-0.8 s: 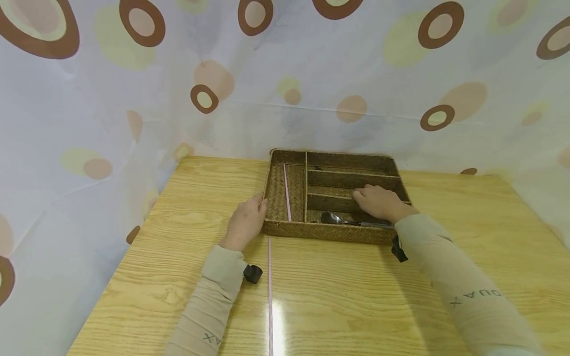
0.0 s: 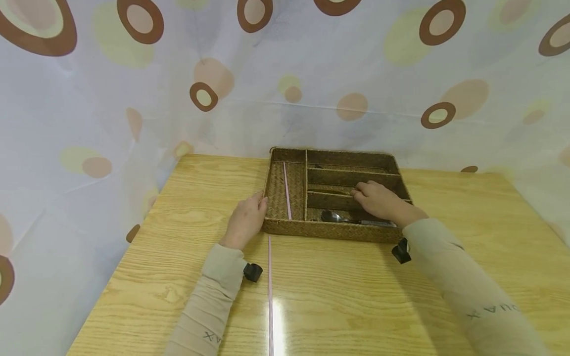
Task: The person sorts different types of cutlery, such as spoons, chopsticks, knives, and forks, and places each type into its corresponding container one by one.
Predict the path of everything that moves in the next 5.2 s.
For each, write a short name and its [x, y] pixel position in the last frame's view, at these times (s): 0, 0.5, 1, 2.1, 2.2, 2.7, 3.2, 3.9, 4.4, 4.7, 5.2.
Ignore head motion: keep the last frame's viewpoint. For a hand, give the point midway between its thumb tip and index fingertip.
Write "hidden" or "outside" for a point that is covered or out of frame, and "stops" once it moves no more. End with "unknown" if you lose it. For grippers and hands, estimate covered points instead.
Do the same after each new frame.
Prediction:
pink chopstick: [270, 294] [270, 294] [270, 294] [275, 290] [276, 288] [283, 290] [298, 292] [302, 266] [303, 209] [300, 194] [301, 179]
right hand: [356, 193] [348, 199] [324, 228] [277, 309] [279, 306] [293, 302] [305, 300] [316, 281] [312, 230] [304, 208] [300, 190]

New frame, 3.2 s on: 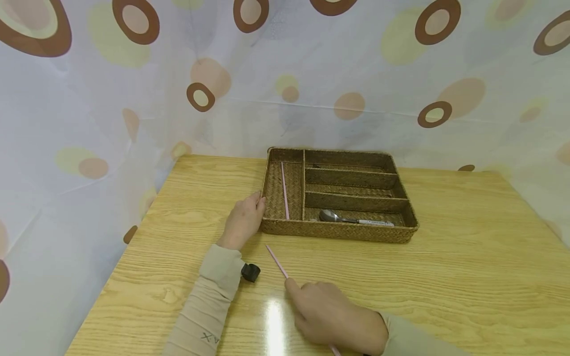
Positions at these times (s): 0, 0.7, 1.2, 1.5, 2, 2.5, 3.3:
pink chopstick: [297, 292] [300, 265] [301, 209] [298, 194] [299, 178] [295, 186] hidden
right hand: [303, 299] [314, 280] [309, 230] [302, 208] [298, 190] [294, 190] unknown

